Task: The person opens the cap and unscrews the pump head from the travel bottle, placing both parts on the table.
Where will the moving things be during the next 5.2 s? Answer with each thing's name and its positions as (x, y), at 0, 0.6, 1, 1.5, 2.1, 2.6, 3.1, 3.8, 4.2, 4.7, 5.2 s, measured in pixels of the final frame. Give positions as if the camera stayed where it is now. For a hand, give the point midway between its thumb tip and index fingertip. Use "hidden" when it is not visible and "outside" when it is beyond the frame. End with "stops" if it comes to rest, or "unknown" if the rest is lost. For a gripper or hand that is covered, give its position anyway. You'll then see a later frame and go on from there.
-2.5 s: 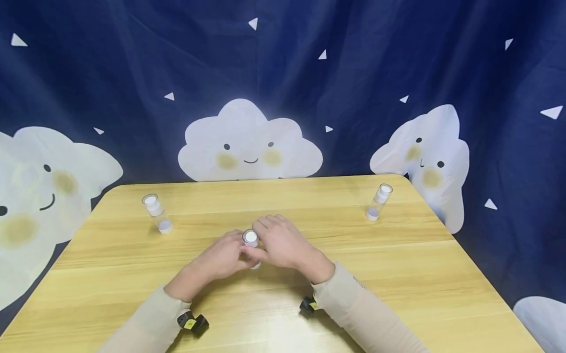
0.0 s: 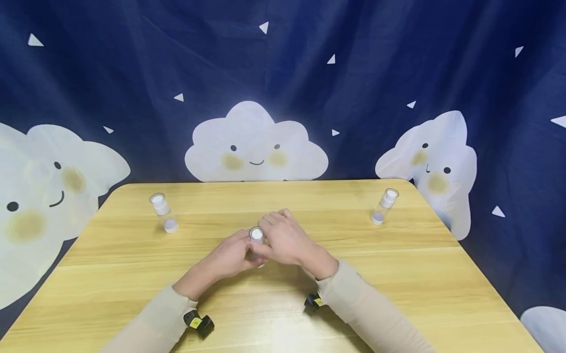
clear plastic cap: (256, 235) (257, 235) (256, 235) (282, 198) (300, 213) (312, 225) (319, 233) (328, 241) stops
left hand: (263, 254) (264, 257) (262, 256) (261, 257) (261, 255) (259, 252) (257, 252) (257, 254) (257, 254) (252, 252) (250, 251)
right hand: (254, 242) (255, 243) (256, 236) (280, 205) (298, 219) (310, 230) (317, 239) (327, 248) (329, 250) (326, 244) (281, 236)

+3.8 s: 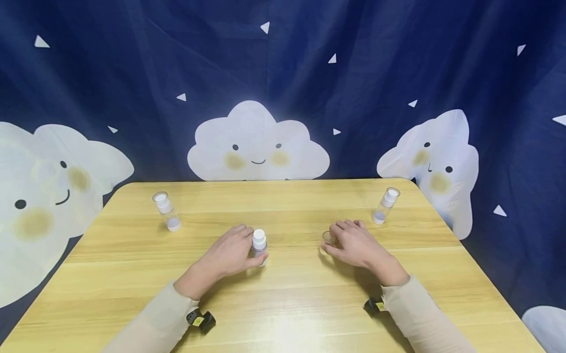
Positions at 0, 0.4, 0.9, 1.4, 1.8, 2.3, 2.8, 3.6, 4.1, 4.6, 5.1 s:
right hand: (328, 247) (330, 249) (327, 243) (282, 235) (259, 241) (250, 246) (246, 244) stops

